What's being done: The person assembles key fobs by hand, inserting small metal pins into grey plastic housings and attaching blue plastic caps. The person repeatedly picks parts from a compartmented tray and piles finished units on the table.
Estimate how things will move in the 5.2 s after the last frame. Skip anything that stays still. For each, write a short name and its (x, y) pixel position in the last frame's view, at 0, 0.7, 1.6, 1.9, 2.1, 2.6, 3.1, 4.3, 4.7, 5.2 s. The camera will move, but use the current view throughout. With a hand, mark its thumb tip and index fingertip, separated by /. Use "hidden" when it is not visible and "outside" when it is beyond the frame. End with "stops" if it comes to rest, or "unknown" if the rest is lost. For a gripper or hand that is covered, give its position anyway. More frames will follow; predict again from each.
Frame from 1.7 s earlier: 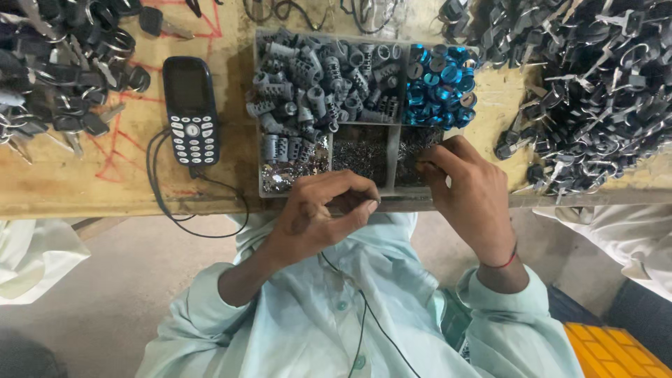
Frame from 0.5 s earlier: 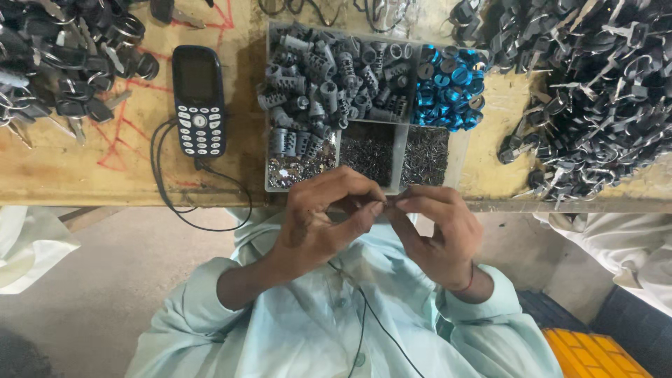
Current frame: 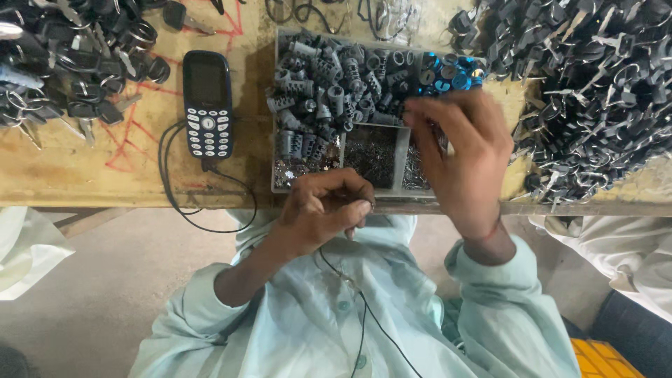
grey lock cylinder housing: hidden (401, 88) (380, 198) (380, 202) (384, 210) (369, 191) (368, 195) (399, 229) (389, 214) (395, 209)
shiny blue cap: hidden hidden hidden hidden hidden hidden (451, 78) (398, 244) (395, 221) (402, 211)
pair of black-headed keys on a ring: (509, 150) (509, 150) (509, 150) (509, 150) (509, 150) (509, 150) (509, 150) (509, 150) (514, 150) (456, 205)
left hand: (365, 209)/(370, 204) (373, 212)/(379, 208) (376, 202)/(370, 201) (376, 199)/(368, 199) (386, 219)/(382, 197) (370, 198)/(372, 183) (364, 200)/(369, 190) (386, 248)/(411, 221) (394, 227)/(402, 208) (391, 215)/(402, 195)
right hand: (410, 128)/(414, 112) (407, 94)/(418, 77) (401, 200)/(390, 183) (400, 205)/(388, 189) (387, 212)/(386, 178) (376, 38)/(379, 25) (459, 90)/(440, 63) (398, 244)/(393, 198) (503, 156)/(515, 151) (470, 195)/(472, 187)

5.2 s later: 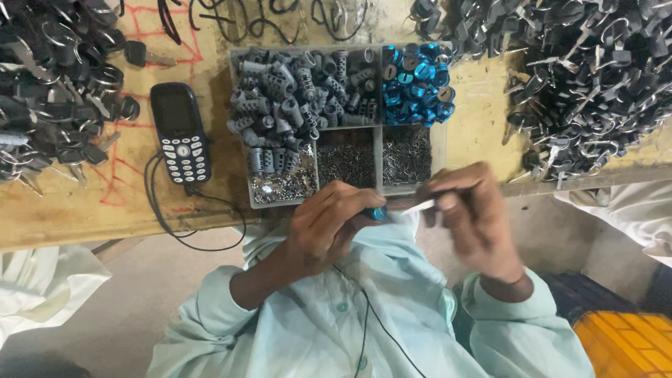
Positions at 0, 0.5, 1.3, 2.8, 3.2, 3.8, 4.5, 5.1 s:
grey lock cylinder housing: (366, 213) (362, 214) (476, 110) stops
shiny blue cap: (378, 213) (373, 215) hidden (477, 123) stops
pair of black-headed keys on a ring: (436, 200) (456, 175) (486, 137) (478, 146) stops
small shiny metal plate: hidden hidden hidden (343, 193) (362, 197) (365, 204) (354, 195) (370, 194)
left hand: (372, 217)/(374, 197) (360, 221)/(366, 204) (311, 192)/(306, 179) (338, 199)/(337, 177) (355, 202)/(361, 185) (353, 209)/(369, 192) (352, 199)/(357, 191) (361, 198)/(365, 191)
right hand: (452, 186)/(453, 178) (407, 222)/(382, 194) (472, 155)/(473, 120) (371, 198)/(373, 187) (376, 206)/(376, 193) (380, 214)/(383, 204) (406, 180)/(408, 168) (388, 189)/(393, 181)

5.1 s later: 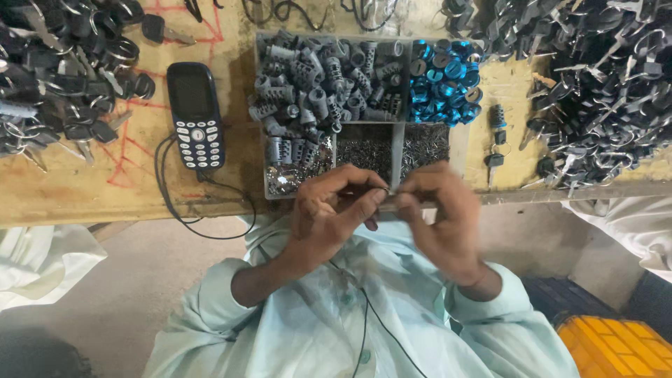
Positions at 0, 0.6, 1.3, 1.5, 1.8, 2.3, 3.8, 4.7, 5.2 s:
grey lock cylinder housing: hidden hidden hidden hidden hidden hidden (400, 87) (375, 199) (364, 199)
small shiny metal plate: (387, 192) (387, 195) (381, 196) (379, 196) (378, 199) (371, 215) (366, 208) (369, 196) hidden
left hand: (379, 196)/(382, 188) (374, 200)/(378, 191) (368, 200)/(374, 191) (366, 200)/(374, 192) (364, 206)/(368, 195) (365, 224)/(370, 215) (357, 216)/(366, 209) (371, 205)/(363, 204) (374, 201)/(370, 190)
right hand: (406, 188)/(413, 180) (393, 200)/(398, 197) (393, 197)/(394, 194) (390, 197)/(393, 194) (391, 199)/(392, 195) (375, 220)/(382, 207) (401, 97)/(408, 88) (395, 203)/(380, 188) (424, 162)/(421, 154)

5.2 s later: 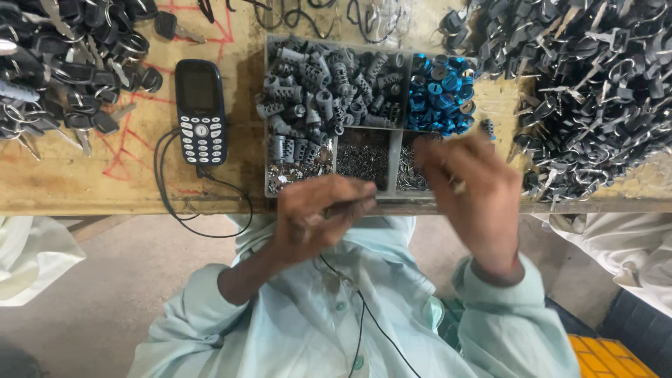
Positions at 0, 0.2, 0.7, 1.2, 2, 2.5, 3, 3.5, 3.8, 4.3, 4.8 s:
grey lock cylinder housing: (487, 128) (487, 128) (487, 128) (487, 128) (487, 128) (487, 128) (484, 144) (412, 166) (402, 174) (361, 177) (369, 152)
shiny blue cap: (488, 139) (488, 139) (488, 139) (488, 139) (488, 139) (488, 139) (474, 166) (410, 176) (400, 179) (373, 179) (371, 157)
pair of black-headed keys on a ring: (486, 161) (486, 161) (486, 161) (486, 161) (486, 161) (486, 161) (463, 197) (400, 194) (400, 199) (389, 192) (376, 172)
grey lock cylinder housing: (362, 201) (367, 196) (368, 199) (368, 197) (385, 213) (384, 217) (391, 223) (379, 210) (379, 217) (377, 217) (370, 203)
shiny blue cap: hidden hidden (435, 82) (428, 140) (390, 220) (395, 223) (403, 225) (386, 203) (385, 210) (378, 200) (370, 189)
left hand: (372, 203)/(369, 191) (368, 200)/(369, 190) (364, 204)/(371, 198) (363, 205)/(372, 198) (368, 228)/(385, 201) (392, 226)/(400, 210) (395, 223)/(402, 206) (382, 211)/(382, 187) (381, 223)/(379, 197) (383, 222)/(370, 201) (363, 200)/(358, 176)
right hand: (420, 167)/(418, 159) (432, 106)/(440, 92) (436, 94)/(446, 79) (431, 141)/(433, 132) (394, 215)/(398, 197) (485, 189)/(512, 166) (448, 216)/(494, 207) (380, 245)/(404, 204) (377, 226)/(410, 206) (391, 214)/(395, 204) (369, 206)/(392, 190)

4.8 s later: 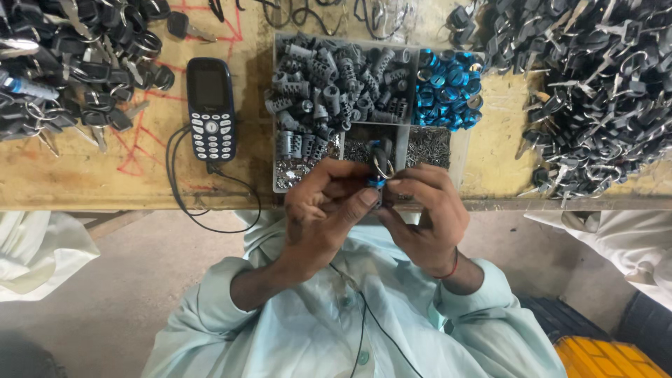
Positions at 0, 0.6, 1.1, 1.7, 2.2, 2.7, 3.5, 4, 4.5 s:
grey lock cylinder housing: (376, 147) (373, 153) (379, 155) (377, 182) (371, 178) hidden hidden hidden hidden
shiny blue cap: (378, 152) (380, 156) (388, 164) (392, 186) (385, 181) hidden hidden hidden hidden
pair of black-headed keys on a ring: (382, 167) (387, 171) (401, 191) (407, 205) (402, 194) hidden hidden hidden hidden
grey lock cylinder housing: (377, 197) (375, 205) (375, 204) (387, 224) (380, 223) hidden hidden hidden hidden
shiny blue cap: (377, 184) (377, 192) (385, 200) (395, 218) (391, 219) hidden hidden hidden hidden
left hand: (370, 194)/(365, 171) (367, 203)/(362, 187) (376, 208)/(354, 179) (387, 233)/(372, 195) (385, 228)/(367, 209) (351, 217)/(353, 205) (328, 184)/(320, 182) (321, 184)/(319, 179) (328, 185)/(322, 182)
right hand: (376, 201)/(399, 184) (388, 198)/(399, 178) (381, 208)/(402, 170) (383, 239)/(419, 186) (374, 232)/(410, 198) (460, 287)/(445, 224) (377, 183)/(379, 172) unknown

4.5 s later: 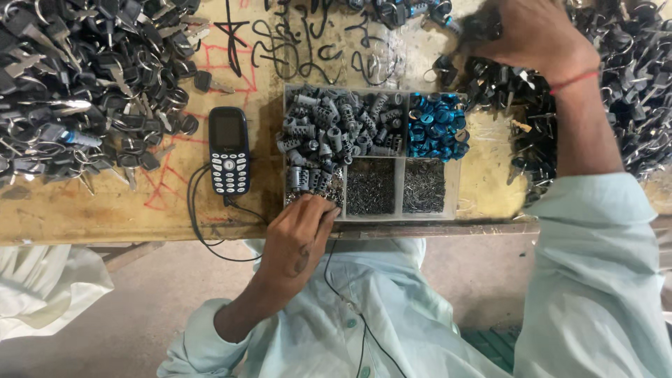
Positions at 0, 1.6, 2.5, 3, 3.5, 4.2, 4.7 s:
small shiny metal plate: hidden hidden hidden hidden (325, 206) (342, 222) (380, 225)
left hand: (334, 213)/(328, 211) (324, 211)/(326, 201) (322, 211)/(317, 201) (321, 214)/(327, 196) (321, 212)/(323, 193) (340, 218)/(339, 210) (371, 230)/(378, 215)

